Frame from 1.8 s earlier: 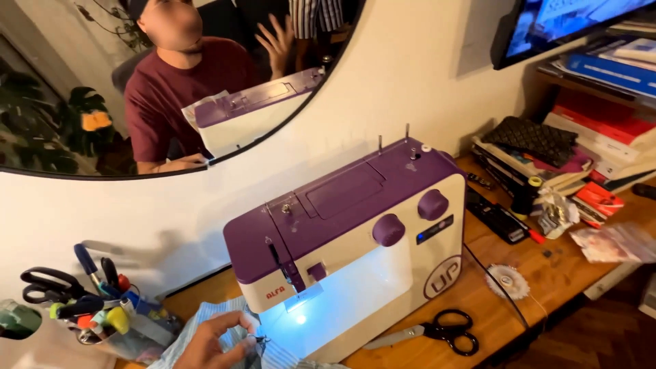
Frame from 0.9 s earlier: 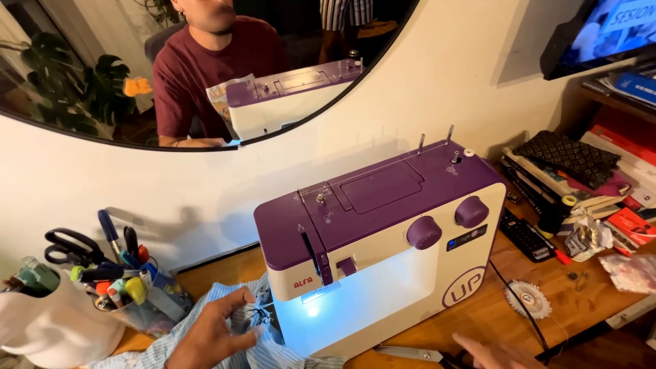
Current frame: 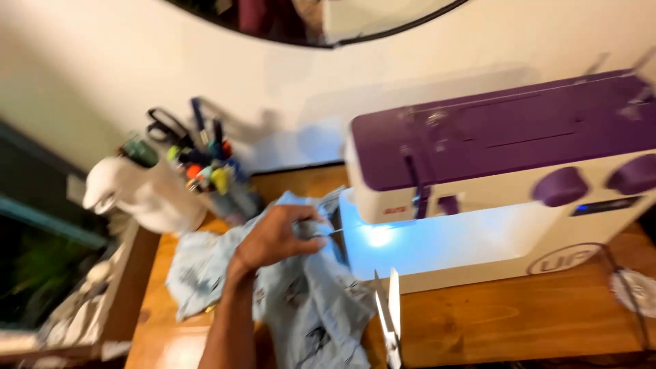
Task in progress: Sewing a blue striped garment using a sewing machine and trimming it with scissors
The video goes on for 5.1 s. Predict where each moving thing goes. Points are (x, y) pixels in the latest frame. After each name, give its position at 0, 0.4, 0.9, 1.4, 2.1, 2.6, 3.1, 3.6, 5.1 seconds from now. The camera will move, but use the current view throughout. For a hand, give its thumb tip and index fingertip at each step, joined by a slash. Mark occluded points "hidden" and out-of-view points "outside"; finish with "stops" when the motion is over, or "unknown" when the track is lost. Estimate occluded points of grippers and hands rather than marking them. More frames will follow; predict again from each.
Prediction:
black-handled scissors: (391, 333) (379, 322) (352, 297) (462, 344) (502, 289) (508, 301) (396, 351) (390, 347) (521, 304)
blue striped garment: (308, 292) (302, 297) (295, 295) (307, 301) (311, 314) (319, 312) (318, 318) (313, 321) (311, 309)
left hand: (325, 247)/(327, 223) (331, 244)/(330, 236) (331, 248)/(330, 241) (338, 272)/(338, 261) (353, 286)/(356, 275) (373, 292)/(370, 281) (378, 301)/(375, 283) (374, 317)/(381, 253) (344, 321)/(319, 286)

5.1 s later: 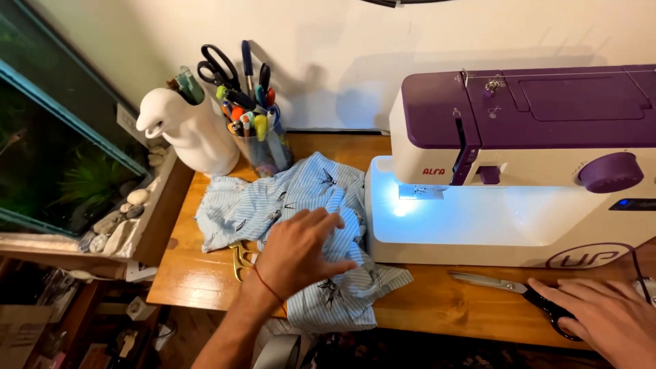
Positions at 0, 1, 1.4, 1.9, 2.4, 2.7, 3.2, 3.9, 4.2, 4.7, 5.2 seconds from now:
blue striped garment: (328, 251) (320, 274) outside outside outside outside outside outside outside outside outside
left hand: (357, 268)/(338, 231) (360, 324)/(349, 322) outside outside unknown
right hand: (564, 322)/(533, 281) (377, 312)/(376, 309) outside outside outside outside outside outside outside outside outside

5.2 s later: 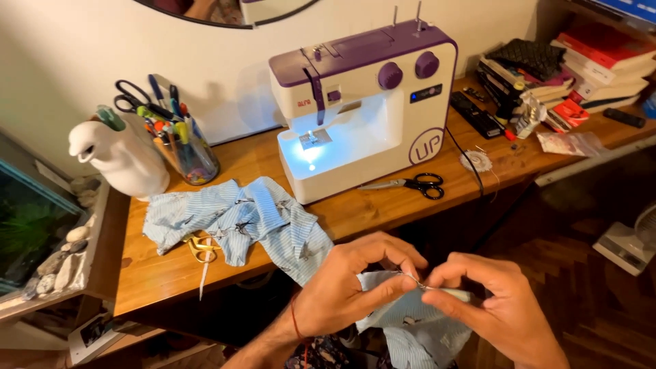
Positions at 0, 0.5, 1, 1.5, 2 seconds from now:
blue striped garment: (410, 323) (377, 309) (369, 290) (367, 261) (395, 256)
left hand: (414, 281)/(417, 278) (377, 271)/(370, 271) (333, 234)/(336, 228) (351, 188)/(348, 172) (382, 184)/(385, 149)
right hand: (423, 295)/(435, 293) (417, 312)/(420, 310) (430, 282)/(432, 284) (460, 260)/(457, 254) (502, 239)/(501, 236)

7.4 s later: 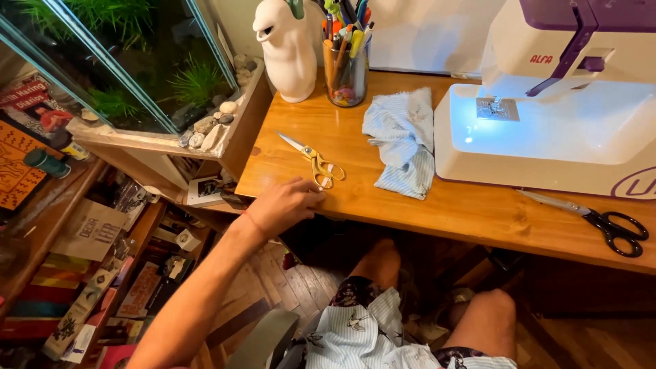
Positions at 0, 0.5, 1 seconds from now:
thin white fabric strip: (324, 184) (324, 90) (325, 111)
left hand: (318, 211)/(317, 206) (311, 94)/(310, 91) (355, 149)/(357, 150)

